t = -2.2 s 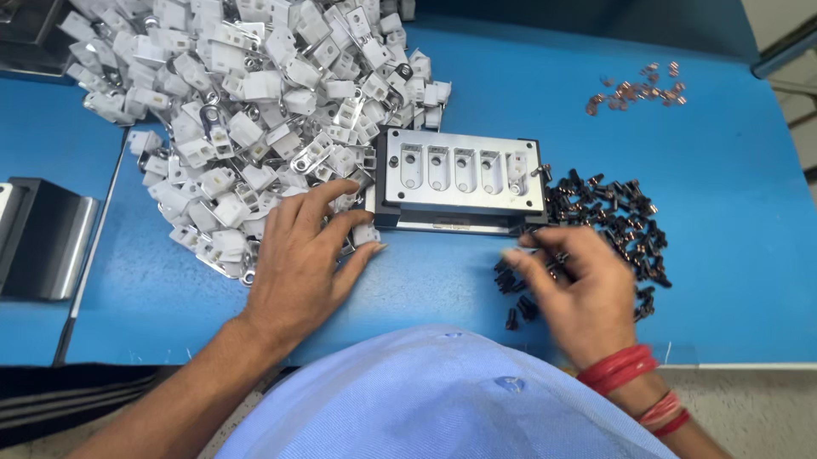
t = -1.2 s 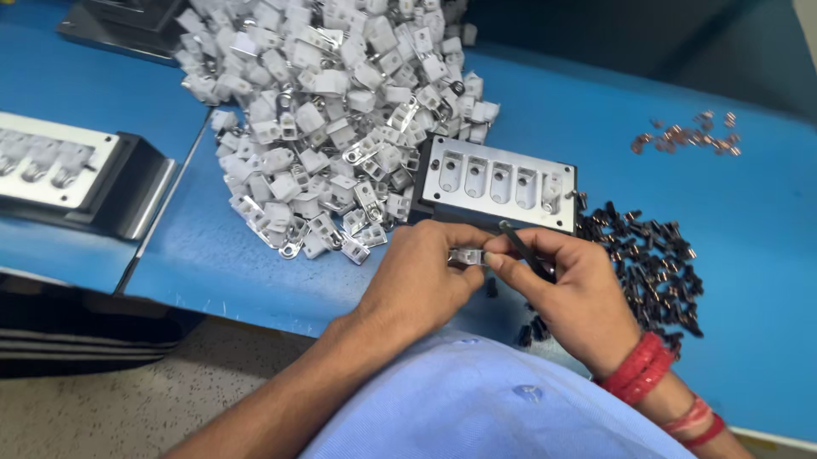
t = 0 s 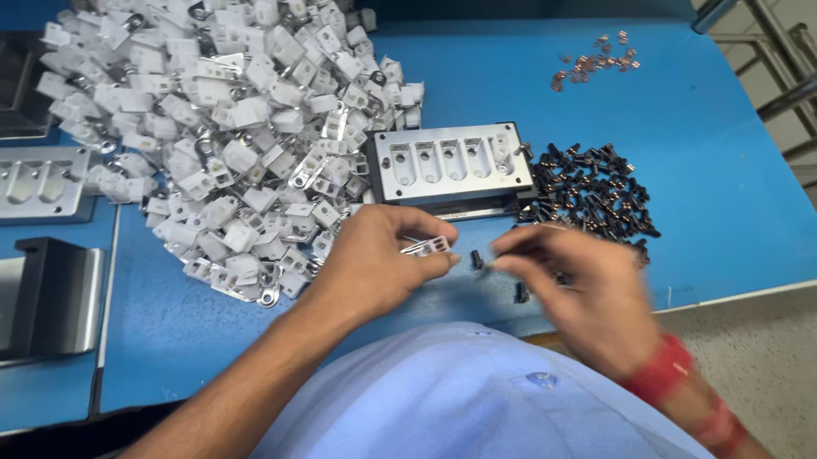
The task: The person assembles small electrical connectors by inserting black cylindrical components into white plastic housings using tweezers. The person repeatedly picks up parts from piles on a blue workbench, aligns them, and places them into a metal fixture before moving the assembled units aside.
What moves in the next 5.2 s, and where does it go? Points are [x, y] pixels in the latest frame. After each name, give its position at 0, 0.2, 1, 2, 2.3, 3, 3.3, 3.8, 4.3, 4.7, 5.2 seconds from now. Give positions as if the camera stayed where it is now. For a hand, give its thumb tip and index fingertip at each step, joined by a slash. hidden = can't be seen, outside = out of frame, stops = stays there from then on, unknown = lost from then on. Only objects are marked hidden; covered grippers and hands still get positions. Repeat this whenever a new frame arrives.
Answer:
black tweezers: [523, 246] [552, 236] [615, 201] [505, 196] [546, 237] [598, 194] [593, 209] [536, 267] [491, 201] [564, 233] [627, 196]
white plastic housing with metal tab: [428, 247] [437, 244] [406, 162] stops
white plastic housing with metal tab: hidden hidden hidden [454, 229] [458, 248] [433, 150] [430, 161] stops
white plastic housing with metal tab: hidden hidden hidden hidden hidden hidden hidden [335, 271] [436, 243] [436, 244] [457, 149]
left hand: [453, 260]/[450, 238] [455, 262]/[452, 238] [404, 163]/[371, 116] [474, 250]/[477, 202] [475, 255]/[468, 224] [445, 166]/[424, 133] [414, 177]/[394, 133] [345, 283]/[336, 251] [456, 257]/[451, 218] [453, 262]/[453, 234] [469, 162]/[450, 130]
right hand: [504, 266]/[502, 249] [531, 255]/[532, 224] [584, 230]/[567, 215] [472, 234]/[476, 216] [525, 254]/[514, 236] [576, 204]/[574, 181] [576, 235]/[552, 225] [509, 298]/[500, 272] [468, 228]/[464, 223] [534, 240]/[541, 214] [597, 212]/[604, 184]

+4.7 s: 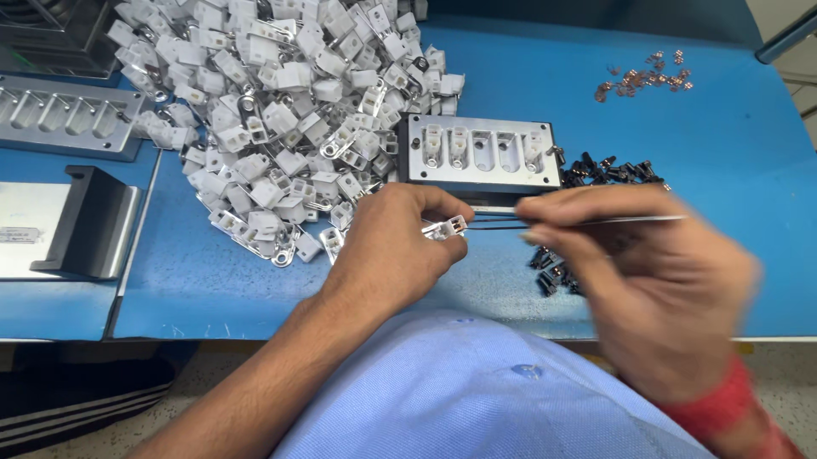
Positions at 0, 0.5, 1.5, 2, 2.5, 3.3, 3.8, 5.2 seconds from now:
black tweezers: [574, 222] [650, 198] [524, 219] [541, 240] [590, 231] [552, 212] [747, 159] [605, 197]
five-slot metal fixture plate: [483, 152] [483, 152] [483, 152] [483, 152] [483, 152] [483, 152] [483, 152] outside
white plastic housing with metal tab: [446, 228] [483, 139] [479, 149] [479, 149] [479, 149] [479, 149] hidden hidden
white plastic housing with metal tab: hidden hidden [388, 232] [467, 229] [466, 231] [451, 226] [502, 172] hidden
left hand: [460, 248]/[465, 221] [493, 154]/[479, 119] [404, 246]/[392, 217] [489, 239]/[490, 208] [486, 247]/[494, 226] [467, 247]/[470, 224] [500, 192]/[495, 165] outside
right hand: [542, 226]/[553, 198] [615, 212]/[627, 184] [493, 212]/[482, 228] [525, 252]/[518, 238] [570, 249]/[568, 221] [523, 225]/[521, 196] [689, 157]/[689, 135] [579, 215]/[573, 191]

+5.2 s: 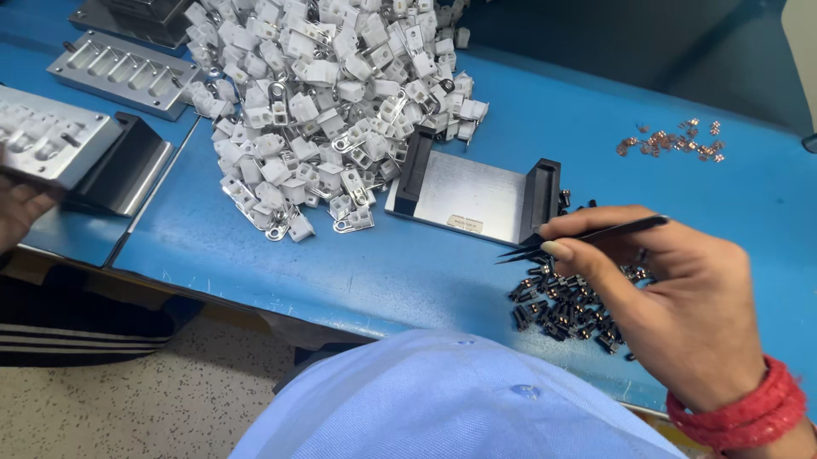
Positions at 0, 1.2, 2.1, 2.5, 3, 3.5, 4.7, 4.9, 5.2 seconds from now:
black tweezers: [587, 237] [586, 320] [564, 312] [550, 310] [480, 242] [545, 242] [580, 309] [551, 299] [548, 283]
five-slot metal fixture plate: [32, 135] [127, 118] [111, 120] [58, 144] stops
five-slot metal fixture plate: [124, 73] [543, 186] [494, 179] stops
white plastic housing with metal tab: hidden hidden hidden hidden [399, 224] [428, 232] [438, 161] stops
left hand: [37, 146]/[29, 132] [510, 230]/[572, 142] [169, 135]/[147, 134] [246, 192]/[233, 172] [399, 238]/[398, 217] [436, 251]/[443, 229] [362, 228]/[370, 186] [359, 227]/[367, 188] [373, 217]/[371, 187]
right hand: [560, 250]/[558, 226] [558, 319]/[546, 302] [532, 333]/[534, 300] [517, 326]/[516, 309] [438, 253]/[442, 237] [523, 261]/[525, 241] [553, 303]/[552, 291] [506, 312]/[527, 295] [500, 289]/[508, 273]

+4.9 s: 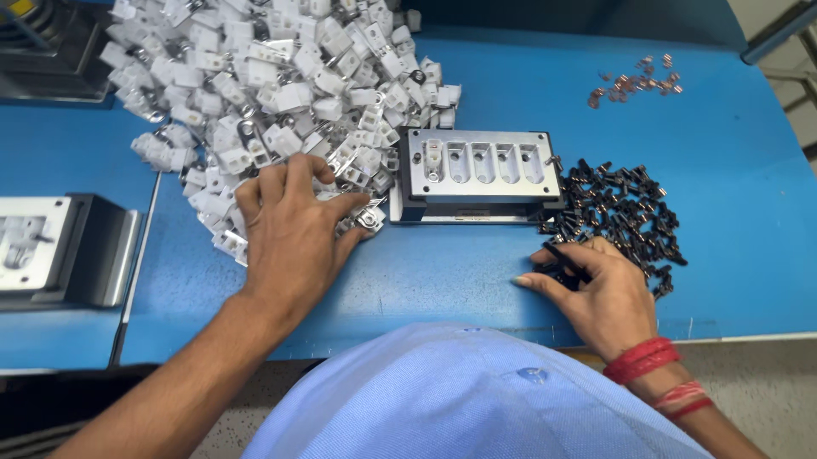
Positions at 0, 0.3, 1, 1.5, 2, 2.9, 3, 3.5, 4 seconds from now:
black tweezers: [568, 263] [570, 251] [509, 229] [511, 241] [676, 188] [559, 234] [529, 220] [571, 247] [622, 215]
white plastic housing with metal tab: [366, 219] [367, 211] [435, 240] [420, 244] [461, 147] [459, 153] stops
white plastic housing with metal tab: hidden hidden hidden hidden hidden [412, 235] [431, 236] [457, 240] [481, 195]
small black cylindrical component: hidden hidden hidden hidden hidden [498, 243] [467, 234] [466, 234] hidden
left hand: [367, 240]/[364, 199] [381, 228]/[373, 198] [455, 251]/[451, 219] [441, 264]/[448, 231] [472, 162]/[456, 120] [421, 248]/[426, 204] [444, 249]/[451, 201] [471, 253]/[470, 229] [496, 209]/[491, 176]
right hand: [529, 285]/[543, 263] [525, 268]/[527, 250] [487, 238]/[479, 226] [482, 244]/[482, 222] [640, 187]/[650, 165] [515, 263]/[511, 242] [487, 249]/[487, 227] [540, 261]/[537, 238] [589, 233]/[595, 206]

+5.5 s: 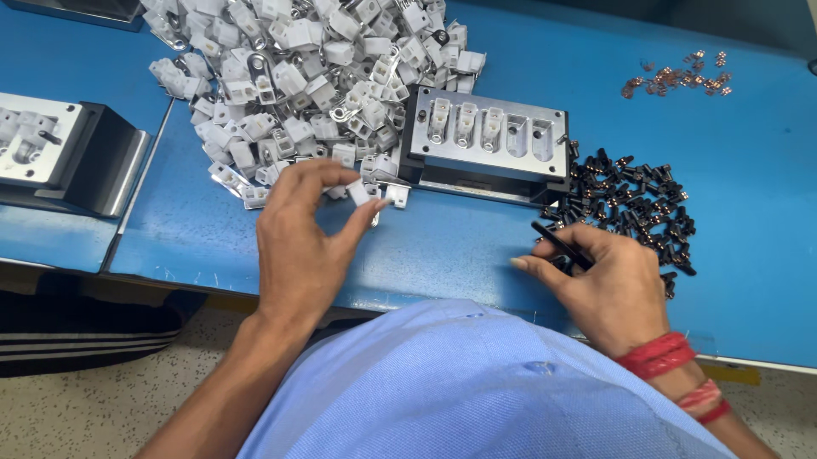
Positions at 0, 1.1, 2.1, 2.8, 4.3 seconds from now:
black tweezers: [564, 247] [536, 213] [617, 239] [524, 235] [754, 159]
white plastic housing with metal tab: [361, 195] [446, 209] [519, 123] [516, 131] hidden
white plastic housing with metal tab: hidden hidden hidden [376, 203] [557, 125]
left hand: [384, 201]/[358, 167] [454, 230]/[469, 203] [516, 140]/[507, 87] [383, 215]/[371, 177] [563, 142]/[565, 101]
right hand: [521, 265]/[540, 254] [518, 213]/[520, 182] [599, 239]/[594, 237] [501, 245]/[496, 251] [709, 156]/[743, 135]

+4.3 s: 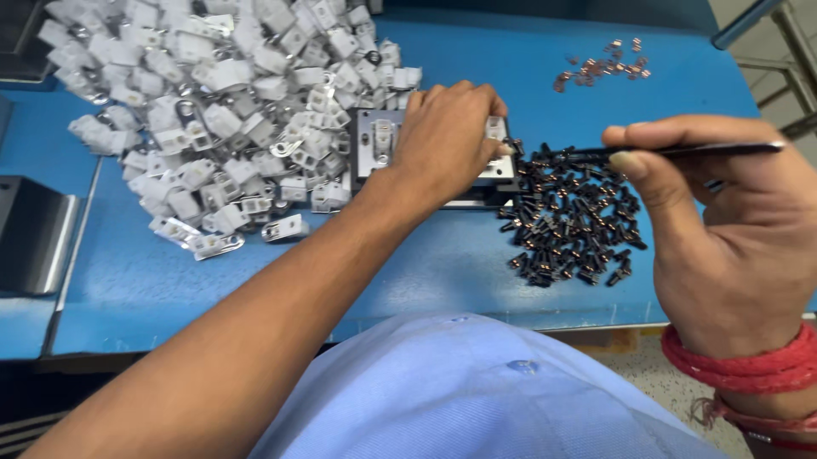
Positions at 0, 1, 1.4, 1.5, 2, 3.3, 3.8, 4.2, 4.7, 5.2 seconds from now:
black tweezers: [664, 152] [443, 187] [271, 177] [266, 186] [340, 178] [539, 203] [514, 238] [489, 225] [536, 205] [616, 138]
five-slot metal fixture plate: [434, 144] outside outside outside stops
five-slot metal fixture plate: outside outside outside outside outside [443, 145] stops
white plastic housing with metal tab: [383, 140] [18, 193] outside outside hidden hidden hidden hidden hidden hidden
white plastic housing with metal tab: [495, 131] outside [3, 219] outside stops
white plastic housing with metal tab: [357, 214] [357, 214] [357, 214] [357, 214] [357, 214] [357, 214] [383, 220] [413, 243] [412, 224] [406, 127]
left hand: [502, 149]/[496, 110] outside outside outside outside [377, 240]/[354, 213] [390, 238]/[391, 208] [415, 268]/[429, 220] [429, 238]/[431, 214] [413, 154]/[405, 120]
right hand: [626, 154]/[650, 131] [427, 182]/[436, 163] [256, 182]/[266, 160] [256, 185]/[267, 160] [328, 185]/[337, 160] [504, 227]/[524, 223] [481, 259]/[494, 241] [442, 247]/[456, 220] [505, 225]/[509, 198] [565, 154]/[584, 124]

